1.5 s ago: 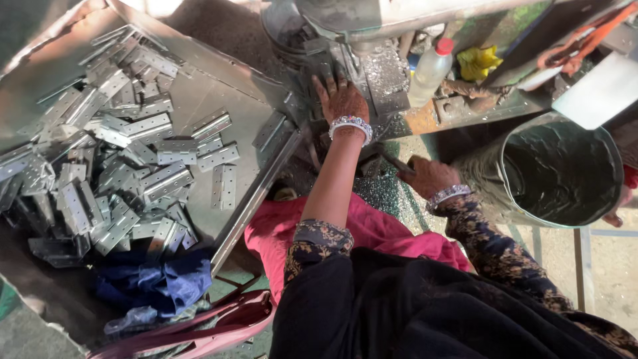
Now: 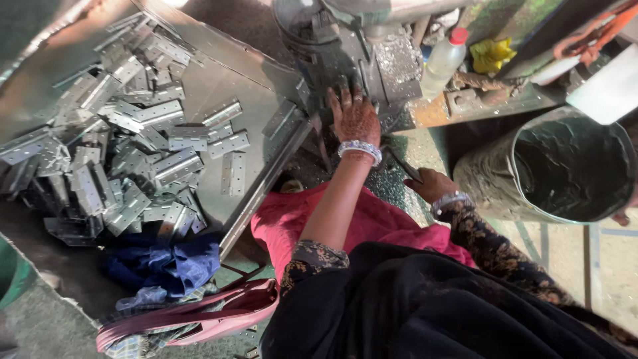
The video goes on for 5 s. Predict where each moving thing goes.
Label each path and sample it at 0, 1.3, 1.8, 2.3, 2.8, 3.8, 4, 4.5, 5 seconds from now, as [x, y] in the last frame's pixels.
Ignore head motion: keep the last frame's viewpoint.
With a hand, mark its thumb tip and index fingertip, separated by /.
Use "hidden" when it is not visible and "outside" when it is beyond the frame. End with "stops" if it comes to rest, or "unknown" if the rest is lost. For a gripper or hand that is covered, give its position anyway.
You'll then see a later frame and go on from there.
bent metal lever handle: [404, 167] [408, 157] [409, 141] [419, 116] [399, 123] [404, 166] [403, 153] [403, 158] [401, 146]
steel hinge pair: [349, 88] [340, 69] hidden hidden hidden hidden hidden hidden hidden
steel hinge pair: [221, 120] [221, 120] [240, 113] [335, 156] [362, 97] [349, 75] [344, 67] [343, 62] [363, 101]
left hand: [375, 102]/[364, 95] [354, 95]/[348, 80] [243, 110]/[240, 106] [330, 156]/[325, 146] [378, 131]/[373, 112] [368, 93]/[362, 76] [364, 101]/[360, 90] [364, 81]/[357, 71] [364, 125]/[368, 113]
right hand: [400, 177]/[416, 177] [412, 177]/[426, 162] [412, 131]/[424, 114] [349, 165]/[343, 158] [402, 119]/[407, 109] [401, 176]/[420, 166] [405, 171]/[424, 165] [406, 172]/[420, 164] [404, 135]/[421, 119]

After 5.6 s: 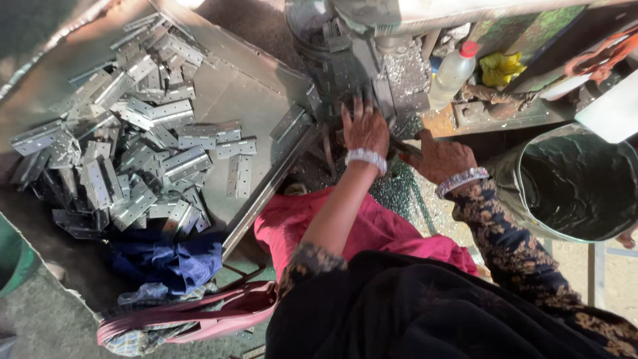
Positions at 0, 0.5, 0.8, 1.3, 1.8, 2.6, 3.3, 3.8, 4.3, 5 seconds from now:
bent metal lever handle: [407, 149] [409, 157] [411, 170] [412, 166] [412, 176] [412, 172] [423, 135] stops
steel hinge pair: [365, 100] [364, 82] [361, 77] [362, 75] [361, 61] hidden hidden hidden hidden hidden
steel hinge pair: [289, 124] [289, 124] [289, 124] [289, 124] [289, 124] [290, 126] [349, 146] [362, 142] [355, 147] [301, 137]
left hand: [390, 116]/[374, 101] [384, 101]/[373, 96] [379, 101]/[373, 95] [377, 99]/[368, 84] [379, 89]/[371, 78] [285, 134]/[279, 123] [346, 150]/[342, 142] [353, 140]/[343, 151] [360, 145]/[354, 147] [290, 184]/[292, 175]
right hand: [406, 157]/[429, 139] [413, 176]/[431, 172] [412, 185]/[431, 183] [410, 185]/[426, 178] [412, 191]/[421, 176] [416, 186]/[432, 183] [356, 160]/[354, 152] [366, 156]/[370, 139] [364, 162]/[364, 149] [315, 160]/[314, 133]

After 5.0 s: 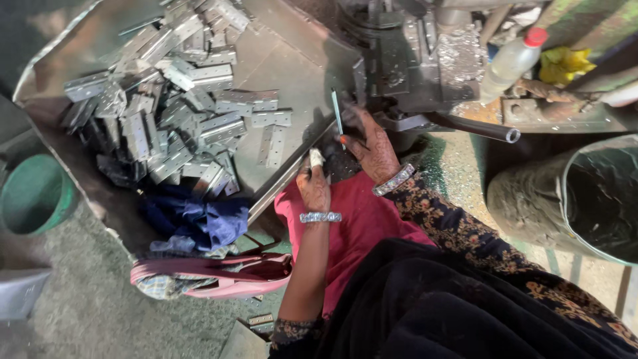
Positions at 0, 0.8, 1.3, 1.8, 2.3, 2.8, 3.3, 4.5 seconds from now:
bent metal lever handle: [469, 126] [469, 126] [469, 126] [469, 126] [469, 126] [469, 126] [455, 128] [446, 159]
steel hinge pair: [337, 115] [347, 149] [346, 159] [347, 153] [349, 157] [357, 161] [418, 93] [403, 57]
left hand: [316, 163]/[319, 155] [356, 158]/[357, 151] [340, 157]/[345, 150] [352, 163]/[340, 142] [352, 174]/[344, 156] [348, 165]/[338, 150] [430, 122]/[427, 101] [417, 89]/[412, 79]
right hand: [346, 141]/[349, 113] [362, 179]/[358, 149] [362, 177]/[352, 154] [370, 184]/[359, 154] [370, 191]/[365, 155] [380, 168]/[368, 144] [494, 122]/[502, 107] [444, 179]/[459, 180]

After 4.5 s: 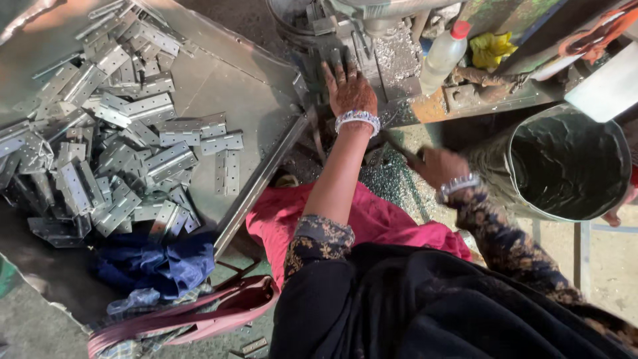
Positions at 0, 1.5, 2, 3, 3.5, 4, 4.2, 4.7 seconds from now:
bent metal lever handle: [404, 152] [398, 139] [403, 146] [406, 165] [409, 143] [414, 145] [411, 145] [396, 139]
steel hinge pair: [345, 60] [352, 85] [352, 71] [348, 48] hidden hidden hidden hidden
steel hinge: [227, 173] [227, 173] [227, 173] [227, 173] [232, 158] [281, 117] stops
steel hinge pair: [179, 133] [179, 133] [179, 133] [179, 133] [179, 133] [185, 130] [239, 128] [350, 104]
left hand: [365, 89]/[359, 79] [373, 106]/[360, 99] [373, 91]/[361, 79] [366, 75]/[357, 58] [251, 163]/[244, 164] [205, 136]/[197, 118] [240, 140]/[237, 136] [336, 105]/[326, 90]
right hand: [406, 170]/[421, 167] [395, 155]/[416, 146] [406, 165]/[423, 166] [407, 176]/[421, 173] [419, 134]/[429, 127] [435, 138]/[444, 140] [427, 137]/[435, 134] [400, 134]/[416, 125]

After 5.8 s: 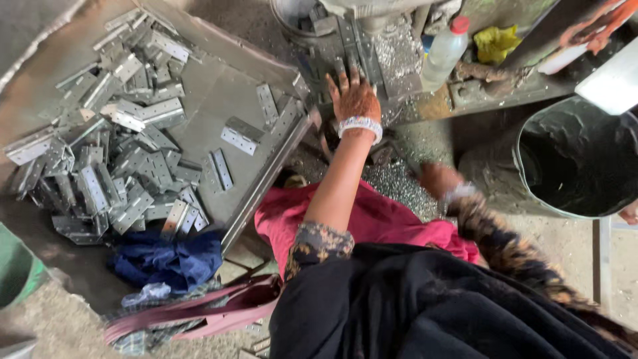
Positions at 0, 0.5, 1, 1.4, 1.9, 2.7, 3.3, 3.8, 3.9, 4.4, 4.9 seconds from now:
bent metal lever handle: [409, 162] [408, 160] [409, 157] [405, 140] [405, 140] [408, 149] [413, 166] [415, 147] [416, 148] [395, 142] [427, 162]
steel hinge pair: [351, 68] [347, 63] [344, 48] [363, 58] [359, 79] [350, 59] [349, 49] hidden hidden hidden hidden
steel hinge pair: [241, 136] [241, 136] [241, 136] [241, 136] [241, 136] [241, 136] [241, 136] [257, 143] [252, 137] [306, 139] [360, 145]
left hand: [369, 93]/[364, 81] [367, 86]/[360, 73] [368, 80]/[358, 68] [378, 90]/[379, 75] [380, 99]/[361, 84] [372, 81]/[358, 71] [370, 75]/[361, 63] [261, 127]/[229, 120] [262, 131]/[237, 123] [296, 140]/[302, 126] [357, 140]/[350, 128]
right hand: [405, 172]/[422, 167] [406, 173]/[424, 166] [407, 168]/[424, 155] [405, 136]/[423, 118] [405, 155]/[424, 139] [410, 169]/[431, 159] [409, 176]/[427, 163] [410, 157]/[431, 139] [411, 159]/[431, 143] [388, 145]/[395, 130] [372, 155]/[363, 152]

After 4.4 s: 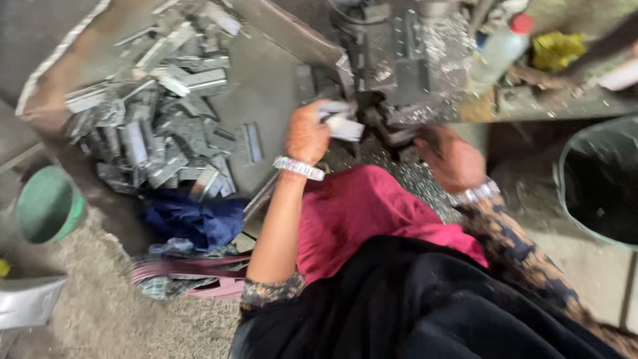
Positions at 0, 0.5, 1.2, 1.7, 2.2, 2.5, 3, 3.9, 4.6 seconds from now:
bent metal lever handle: [429, 140] [460, 164] [438, 158] [439, 165] [442, 154] [433, 162] [429, 145] [431, 141] [437, 164]
steel hinge pair: [341, 122] [394, 135] [403, 89] [397, 68] [393, 49] [391, 49] [398, 55] [403, 76] [403, 68]
left hand: [329, 124]/[338, 110] [390, 132]/[385, 119] [421, 109]/[402, 88] [416, 94]/[404, 80] [409, 78]/[402, 65] [406, 78]/[400, 65] [406, 89]/[397, 68] [417, 101]/[401, 86] [417, 93]/[402, 76]
right hand: [421, 142]/[431, 128] [403, 149]/[394, 146] [439, 169]/[455, 164] [437, 176]/[455, 177] [440, 170]/[460, 174] [432, 177]/[448, 176] [431, 162]/[448, 154] [425, 159]/[446, 144] [432, 177]/[447, 178]

